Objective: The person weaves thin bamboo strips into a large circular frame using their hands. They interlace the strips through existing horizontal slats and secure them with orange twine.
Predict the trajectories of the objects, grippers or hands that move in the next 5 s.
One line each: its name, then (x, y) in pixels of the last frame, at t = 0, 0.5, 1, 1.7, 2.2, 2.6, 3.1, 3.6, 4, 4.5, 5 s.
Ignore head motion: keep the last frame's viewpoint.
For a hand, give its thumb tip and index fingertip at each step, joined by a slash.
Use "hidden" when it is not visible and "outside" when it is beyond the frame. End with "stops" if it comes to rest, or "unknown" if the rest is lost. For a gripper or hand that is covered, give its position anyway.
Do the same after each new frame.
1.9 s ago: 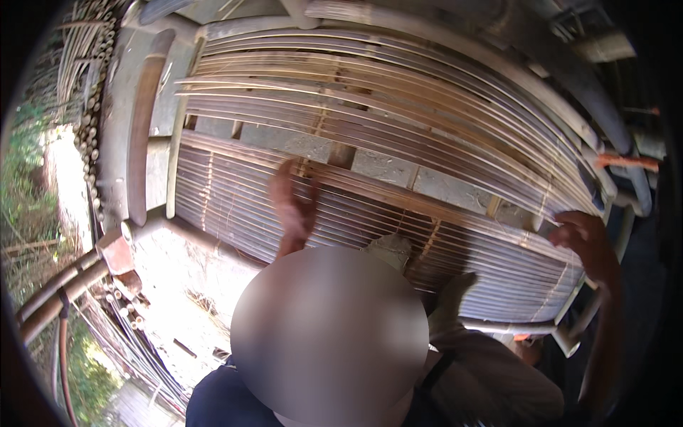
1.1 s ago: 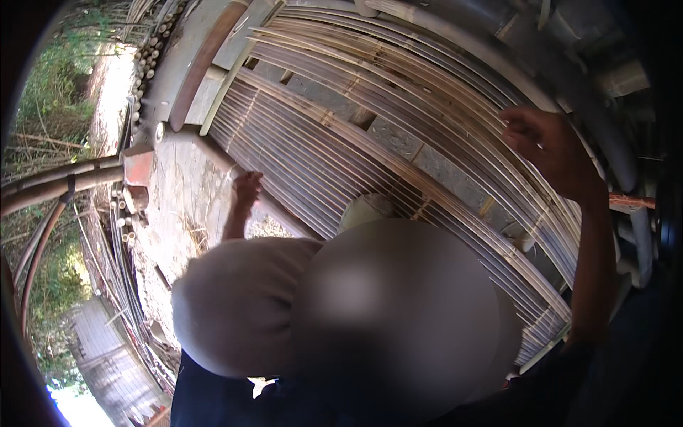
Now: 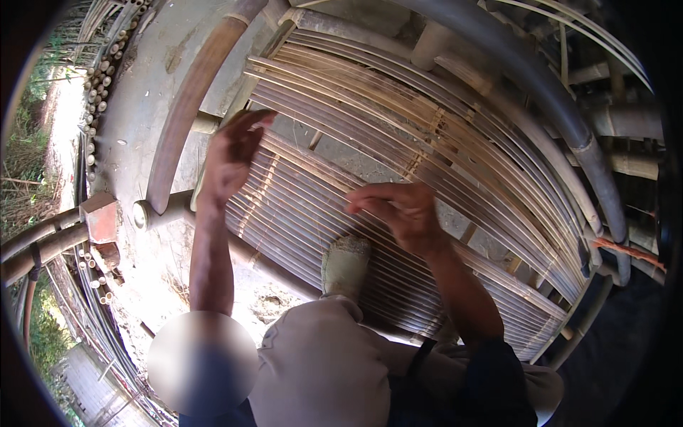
thin lashing twine: (309, 171) (340, 194) (261, 191) (333, 169) (294, 108) (337, 162) (315, 164) (315, 165) (328, 149) (307, 136) (299, 191)
left hand: (255, 137)/(275, 123) (334, 168)/(331, 165) (161, 201)/(173, 192) (317, 160)/(313, 167) (169, 54)/(198, 80) (300, 143)/(298, 143) (308, 144)/(316, 138) (314, 149)/(315, 145) (314, 142)/(313, 143) (302, 132)/(307, 126) (308, 147)/(313, 149)
right hand: (363, 201)/(351, 195) (497, 127)/(492, 124) (355, 184)/(371, 171) (362, 190)/(356, 178) (365, 129)/(364, 127) (385, 169)/(387, 173) (309, 159)/(314, 154) (314, 162)/(318, 163) (341, 155)/(344, 156) (319, 134)/(324, 136) (305, 222)/(301, 239)

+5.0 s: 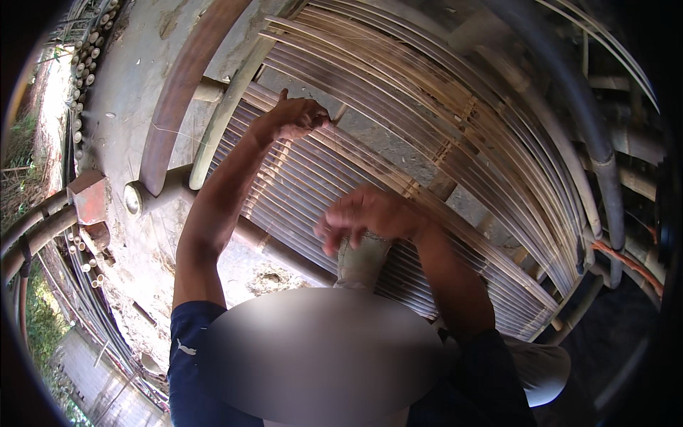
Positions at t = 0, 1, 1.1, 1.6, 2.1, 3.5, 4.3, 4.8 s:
thin bamboo strip: hidden hidden (453, 173) (499, 217) (485, 220) (431, 184) stops
thin lashing twine: (318, 171) (312, 141) (300, 159) hidden hidden (294, 150) (341, 114) (337, 122)
left hand: (325, 121)/(328, 123) (321, 124)/(321, 118) (316, 114)/(318, 103) (349, 113)/(348, 93) (346, 114)/(330, 107) (310, 108)/(311, 102) (327, 108)/(334, 103) (321, 108)/(320, 108)
right hand: (334, 210)/(326, 227) (351, 160)/(365, 141) (359, 198)/(362, 178) (408, 176)/(424, 153) (408, 177)/(414, 175) (481, 180)/(477, 186) (368, 125)/(369, 125) (349, 116)/(355, 110)

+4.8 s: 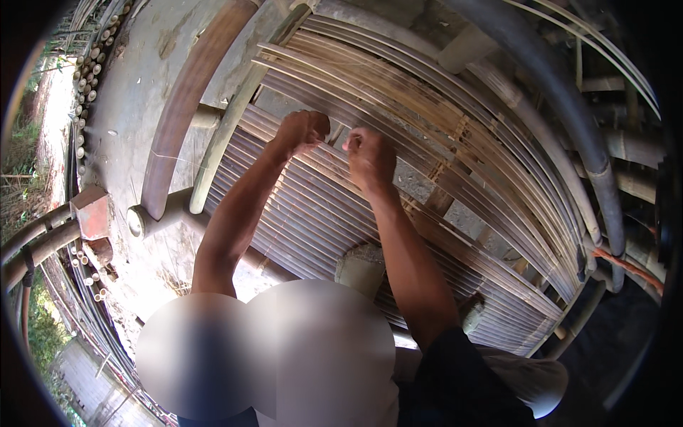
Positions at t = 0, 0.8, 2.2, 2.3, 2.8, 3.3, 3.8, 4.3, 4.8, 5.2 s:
thin lashing twine: (335, 145) (323, 173) hidden hidden hidden hidden hidden hidden hidden hidden
thin lashing twine: hidden hidden hidden hidden hidden (479, 289) (479, 289) (481, 284) (531, 282) (472, 249)
left hand: (319, 131)/(319, 131) (330, 142)/(331, 135) (311, 243)/(315, 233) (311, 239)/(313, 228) (312, 225)/(311, 215) (313, 250)/(311, 242) (439, 257)/(441, 253) (467, 231)/(460, 219) (462, 236)/(450, 228) (453, 216)/(452, 212)
right hand: (346, 140)/(353, 134) (325, 192)/(321, 215) (525, 215)/(522, 207) (557, 237)/(557, 225) (517, 268)/(516, 252) (495, 255)/(494, 248) (473, 265)/(478, 258) (473, 264)/(478, 262) (552, 290)/(546, 287) (477, 235)/(474, 236)

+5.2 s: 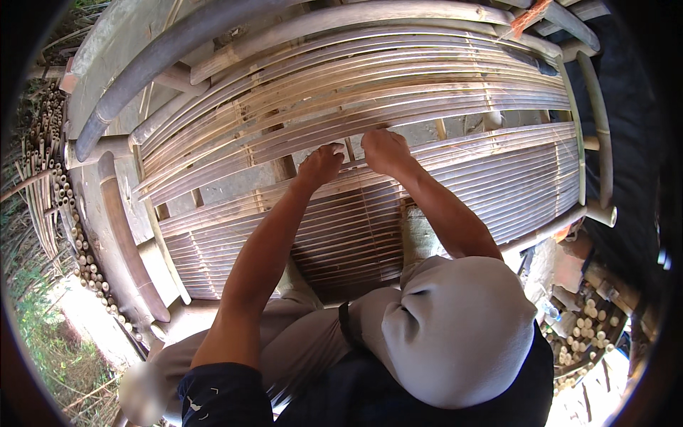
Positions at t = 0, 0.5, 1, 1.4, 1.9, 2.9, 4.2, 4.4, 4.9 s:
thin lashing twine: (356, 171) (359, 167) (356, 165) (359, 167) (358, 173) (365, 190) (456, 144) (460, 145) (508, 161)
left hand: (342, 157)/(344, 153) (349, 160)/(354, 158) (345, 160)/(350, 157) (341, 163)/(340, 163) (344, 164)/(341, 157) (352, 168)/(345, 168) (431, 149)/(422, 152) (433, 146)/(427, 147) (432, 176)/(436, 141)
right hand: (371, 150)/(372, 152) (372, 152)/(369, 154) (363, 152)/(357, 147) (368, 149)/(366, 145) (370, 172)/(370, 155) (389, 186)/(396, 193) (444, 154)/(445, 142) (445, 155)/(450, 142) (502, 180)/(507, 183)

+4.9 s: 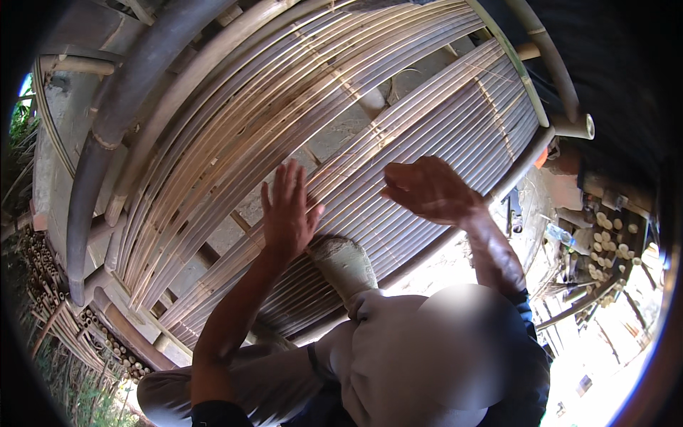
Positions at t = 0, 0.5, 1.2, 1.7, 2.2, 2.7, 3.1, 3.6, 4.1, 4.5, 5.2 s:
thin lashing twine: (352, 187) (331, 149) (311, 163) (293, 163) (339, 206) (319, 193) (322, 176) hidden hidden hidden hidden
left hand: (321, 206)/(305, 172) (312, 181)/(308, 174) (307, 170)/(306, 171) (301, 172)/(299, 169) (317, 173)/(313, 177) (315, 168)/(306, 175) (321, 172)/(313, 177) (300, 158)/(290, 164) unknown
right hand: (387, 183)/(398, 181) (361, 121)/(361, 121) (314, 154)/(316, 150) (297, 159)/(302, 153) (354, 239)/(359, 254) (319, 201)/(340, 203) (378, 173)/(375, 152) outside outside unknown

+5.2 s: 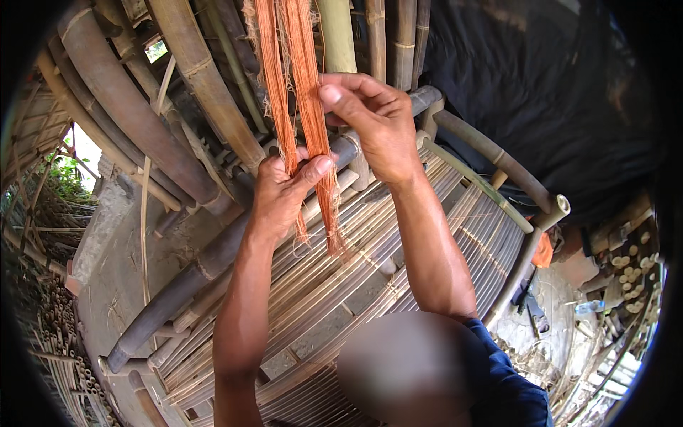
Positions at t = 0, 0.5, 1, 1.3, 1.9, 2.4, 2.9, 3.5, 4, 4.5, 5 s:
bundle of orange twine: (303, 101) (292, 102) (269, 109) (269, 119) (245, 126) (220, 136) (209, 130) (196, 147) (189, 142) (222, 136) (205, 151)
long orange twine strand: hidden (307, 58) (340, 124) (323, 106) (396, 149) (445, 171) hidden hidden (460, 170) (450, 182) (438, 195)
left hand: (329, 159)/(331, 156) (314, 165)/(317, 163) (286, 156)/(294, 159) (273, 156)/(285, 159) (235, 139)/(240, 141) (221, 146)/(229, 156) (211, 142)/(219, 143) (205, 161)/(212, 164) (203, 152)/(208, 156) (247, 148)/(245, 148) (223, 160)/(222, 157)
right hand: (329, 88)/(322, 82) (312, 61)/(311, 67) (361, 81)/(343, 77) (361, 100)/(339, 99) (409, 215)/(401, 233) (440, 349)/(442, 350) (509, 369)/(510, 367) (315, 79)/(335, 123) (517, 282)/(522, 288) (336, 156)/(363, 110) (469, 245)/(476, 246)

